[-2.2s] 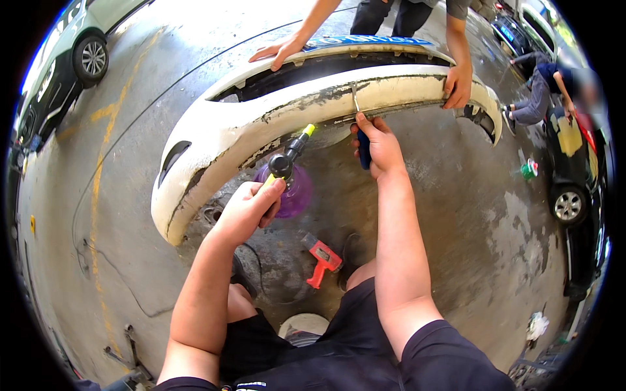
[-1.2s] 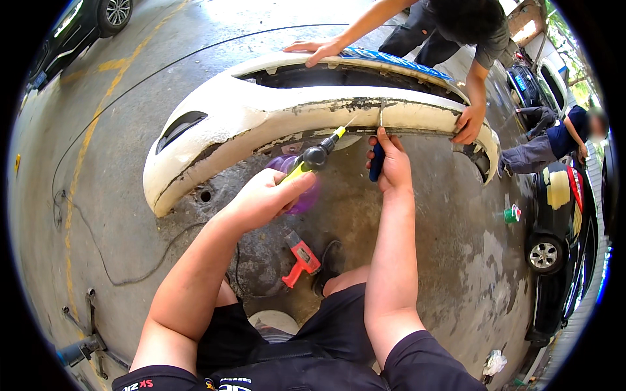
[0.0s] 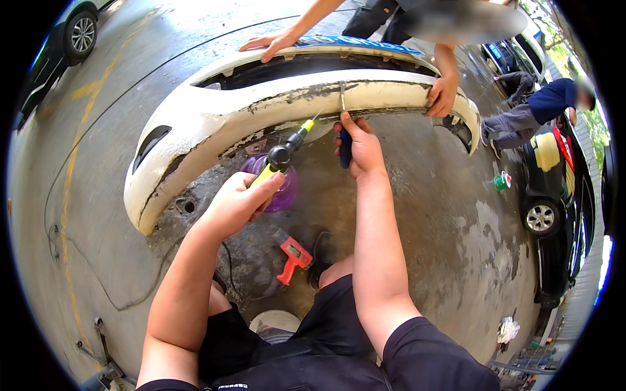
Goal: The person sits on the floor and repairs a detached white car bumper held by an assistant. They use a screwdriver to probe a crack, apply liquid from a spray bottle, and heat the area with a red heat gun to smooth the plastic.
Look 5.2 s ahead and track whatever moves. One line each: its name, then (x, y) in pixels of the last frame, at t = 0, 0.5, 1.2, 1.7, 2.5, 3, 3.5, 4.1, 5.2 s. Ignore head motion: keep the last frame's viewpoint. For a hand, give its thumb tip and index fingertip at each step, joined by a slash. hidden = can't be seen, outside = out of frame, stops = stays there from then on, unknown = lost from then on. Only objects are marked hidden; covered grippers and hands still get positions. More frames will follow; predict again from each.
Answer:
purple spray bottle with yellow-black nozzle: (276, 171) (284, 167) (285, 165) (285, 166) (289, 165) (285, 165) (282, 165) (279, 167) (273, 172)
blue-handled screwdriver: (345, 135) (345, 136) (345, 136) (345, 136) (346, 136) (345, 136) (344, 135) (344, 136) (332, 140)
right hand: (343, 113)/(342, 123) (343, 113)/(341, 124) (343, 113)/(341, 124) (343, 114)/(342, 124) (343, 113)/(343, 124) (343, 113)/(342, 124) (343, 113)/(341, 123) (342, 113)/(341, 123) (327, 117)/(327, 121)

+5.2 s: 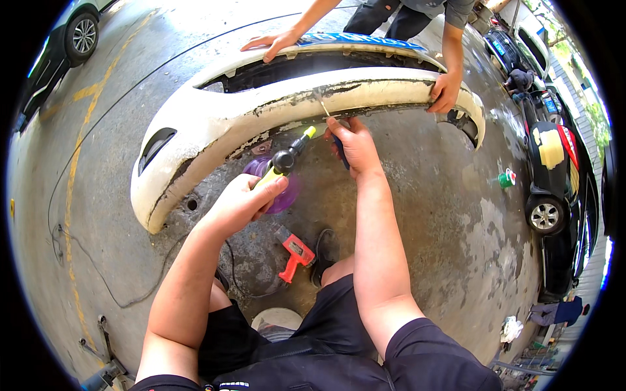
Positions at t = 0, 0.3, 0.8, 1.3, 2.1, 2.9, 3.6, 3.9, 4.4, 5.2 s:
purple spray bottle with yellow-black nozzle: (279, 178) (255, 195) (259, 218) (257, 215) stops
blue-handled screwdriver: (336, 140) (340, 135) (346, 124) (339, 133) (358, 155) (367, 141) (340, 143) (336, 142) (329, 137) (326, 134)
red heat gun: (297, 250) (297, 250) (297, 250) (297, 250) (306, 247) (311, 256) (238, 213) (235, 222) (249, 210) (242, 204)
left hand: (284, 182)/(262, 210) (274, 205)/(257, 214) (247, 215)/(240, 214) (225, 213)/(217, 212) (304, 271)/(290, 265) (291, 275)/(281, 261) (240, 246)/(238, 237) (242, 245)/(245, 231) (253, 239)/(255, 222) (243, 242)/(245, 220)
right hand: (332, 117)/(332, 121) (338, 111)/(338, 122) (342, 117)/(345, 117) (339, 126)/(338, 127) (366, 134)/(357, 139) (374, 122)/(365, 125) (345, 125)/(340, 128) (338, 124)/(335, 127) (329, 125)/(332, 127) (324, 133)/(335, 127)

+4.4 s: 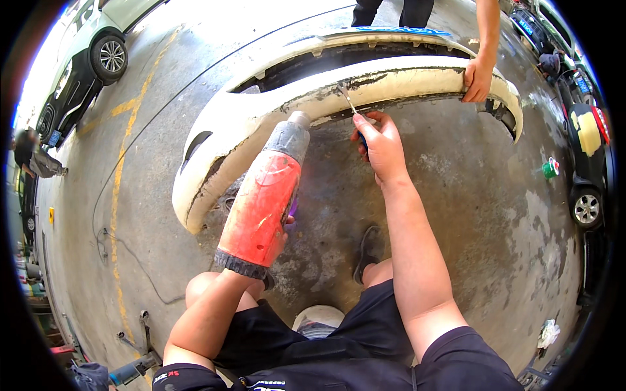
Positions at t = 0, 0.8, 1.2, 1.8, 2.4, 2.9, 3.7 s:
blue-handled screwdriver: (359, 127) (356, 125) (356, 128) (357, 130) (357, 129) (355, 128) (345, 129)
right hand: (357, 115)/(362, 117) (354, 123)/(365, 118) (353, 130)/(369, 117) (353, 132)/(369, 117) (354, 131)/(370, 115) (351, 130)/(367, 115) (344, 132)/(347, 130)

